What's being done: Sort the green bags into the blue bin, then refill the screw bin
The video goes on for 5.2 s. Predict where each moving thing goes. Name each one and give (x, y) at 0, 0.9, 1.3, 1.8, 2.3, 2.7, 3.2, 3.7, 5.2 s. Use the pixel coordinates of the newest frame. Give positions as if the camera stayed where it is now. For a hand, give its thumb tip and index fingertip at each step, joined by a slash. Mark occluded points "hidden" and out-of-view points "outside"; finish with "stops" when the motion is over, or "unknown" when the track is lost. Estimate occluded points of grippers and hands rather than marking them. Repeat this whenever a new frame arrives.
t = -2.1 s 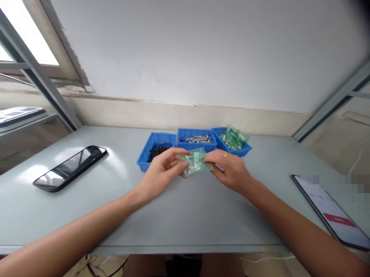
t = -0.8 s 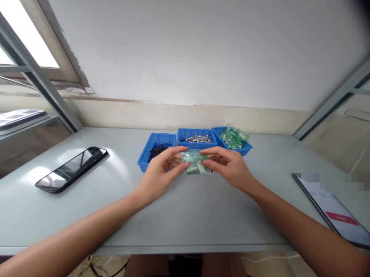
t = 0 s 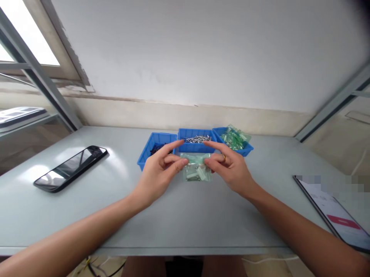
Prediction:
small green plastic bag of parts: (196, 167) (235, 138) (238, 137) stops
blue plastic bin: (157, 150) (157, 150) (158, 154) (164, 158) (178, 166) (184, 166) (186, 162) (181, 160) hidden
pile of black screws: (157, 150) (157, 150) (160, 156) (164, 157) (200, 184) (206, 182) (208, 179) (203, 177) (186, 171)
left hand: (187, 160)/(185, 145) (165, 143)/(168, 137) (154, 147)/(144, 151) (165, 140)/(156, 145) (176, 149)/(176, 143) (179, 194)/(183, 143) (189, 182)/(183, 147) (183, 174)/(181, 143) unknown
right hand: (205, 161)/(202, 144) (242, 134)/(237, 131) (236, 134)/(234, 129) (192, 179)/(187, 156) (190, 193)/(188, 189) (194, 192)/(190, 187) (199, 187)/(194, 184) (200, 183)/(192, 178) (186, 193)/(180, 171)

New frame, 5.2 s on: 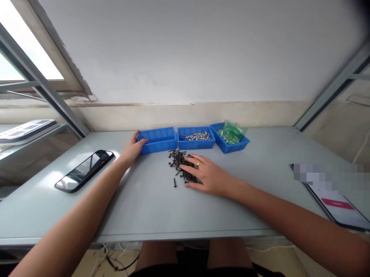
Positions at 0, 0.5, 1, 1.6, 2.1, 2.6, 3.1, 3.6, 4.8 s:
blue plastic bin: hidden (157, 144) (158, 152) (157, 146) stops
right hand: (187, 187)/(181, 168) (195, 179)/(189, 161) (196, 183)/(188, 165) (201, 179)/(200, 180) (193, 165)/(193, 165) (193, 167)/(192, 168) (197, 167)/(195, 168) (196, 170)/(193, 171) (199, 183)/(198, 187)

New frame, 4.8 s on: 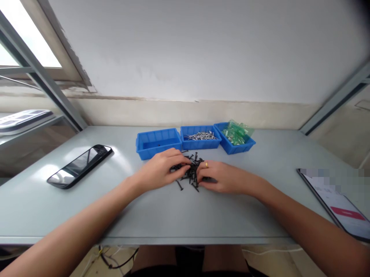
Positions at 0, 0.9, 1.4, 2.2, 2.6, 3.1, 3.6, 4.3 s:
left hand: (187, 169)/(190, 167) (188, 167)/(192, 167) (189, 169)/(194, 166) (194, 175)/(196, 174) (191, 174)/(194, 173) (157, 140)/(156, 138) (187, 170)/(190, 171) (192, 172)/(194, 170)
right hand: (202, 184)/(200, 188) (201, 166)/(197, 166) (200, 167)/(197, 168) (198, 176)/(198, 179) (202, 171)/(200, 171) (203, 182)/(201, 180) (201, 180)/(201, 181) (201, 166)/(199, 168)

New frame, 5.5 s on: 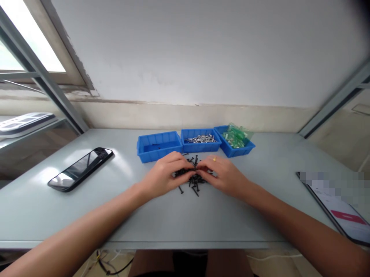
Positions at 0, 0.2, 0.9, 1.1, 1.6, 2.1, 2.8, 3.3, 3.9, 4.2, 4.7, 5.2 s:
left hand: (193, 173)/(195, 171) (193, 176)/(195, 175) (191, 171)/(194, 170) (194, 177)/(197, 176) (162, 142)/(164, 133) (189, 174)/(193, 173) (193, 176)/(194, 176) (193, 180)/(197, 178) (193, 175)/(195, 172) (195, 181)/(195, 180) (194, 178)/(197, 175) (178, 155)/(178, 154)
right hand: (199, 172)/(198, 173) (199, 174)/(199, 176) (199, 173)/(199, 173) (198, 177)/(199, 180) (201, 184)/(199, 182) (201, 174)/(200, 177) (199, 173)/(197, 172) (199, 180)/(202, 179) (198, 174)/(196, 177) (201, 174)/(198, 175) (200, 179)/(201, 183) (201, 173)/(198, 170)

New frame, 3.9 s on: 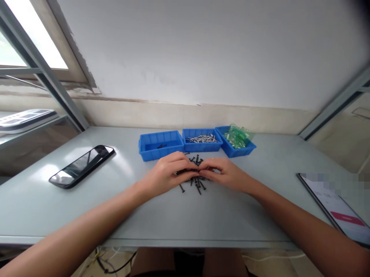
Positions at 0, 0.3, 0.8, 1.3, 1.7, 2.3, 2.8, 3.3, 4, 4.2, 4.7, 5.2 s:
left hand: (195, 174)/(198, 171) (197, 180)/(197, 179) (197, 178)/(199, 175) (181, 155)/(181, 153) (174, 149)/(175, 142) (190, 173)/(193, 174) (195, 174)/(196, 172) (195, 174)/(195, 175) (196, 173)/(197, 172) (192, 169)/(196, 167) (196, 176)/(196, 176) (170, 145)/(170, 144)
right hand: (200, 174)/(198, 177) (204, 174)/(201, 175) (202, 179)/(202, 183) (203, 172)/(200, 170) (202, 179)/(200, 180) (204, 174)/(198, 176) (203, 169)/(201, 170) (202, 173)/(198, 174) (199, 175)/(198, 177) (203, 172)/(201, 173) (206, 171)/(204, 174) (206, 178)/(200, 180)

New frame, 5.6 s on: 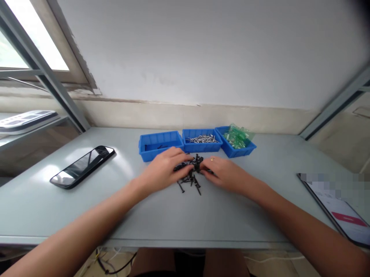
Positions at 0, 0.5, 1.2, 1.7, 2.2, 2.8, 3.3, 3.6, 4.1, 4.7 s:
left hand: (189, 166)/(192, 160) (194, 175)/(193, 177) (194, 175)/(195, 176) (194, 175)/(196, 174) (193, 176)/(194, 177) (177, 154)/(178, 146) (194, 177)/(193, 178) (191, 172)/(192, 172) (194, 177)/(195, 178) (194, 173)/(195, 173)

